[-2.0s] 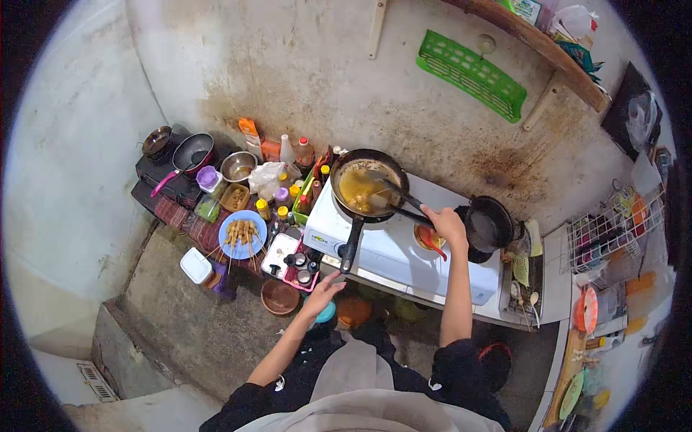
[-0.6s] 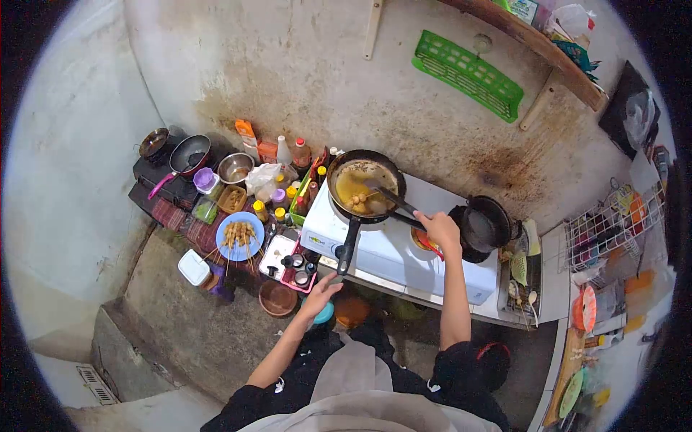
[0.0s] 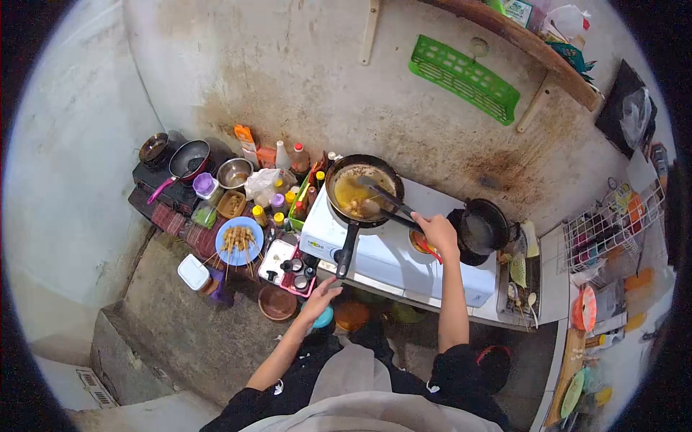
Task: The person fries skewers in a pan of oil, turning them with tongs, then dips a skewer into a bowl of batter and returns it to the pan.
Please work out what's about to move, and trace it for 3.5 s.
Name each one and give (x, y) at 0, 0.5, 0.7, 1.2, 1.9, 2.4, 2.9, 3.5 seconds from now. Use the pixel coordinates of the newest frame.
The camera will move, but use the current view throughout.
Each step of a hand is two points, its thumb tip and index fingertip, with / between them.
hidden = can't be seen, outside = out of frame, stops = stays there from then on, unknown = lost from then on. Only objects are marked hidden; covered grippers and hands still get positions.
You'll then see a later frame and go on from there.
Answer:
black kitchen tongs: (394, 207) (396, 208) (394, 210) (395, 210) (400, 205) (385, 186) (392, 192) (397, 193)
right hand: (415, 216)/(425, 231) (417, 215)/(428, 230) (414, 217)/(425, 233) (416, 218)/(425, 232) (421, 219)/(430, 201) (411, 192)/(407, 174) (417, 198)/(416, 181) (420, 203)/(420, 185)

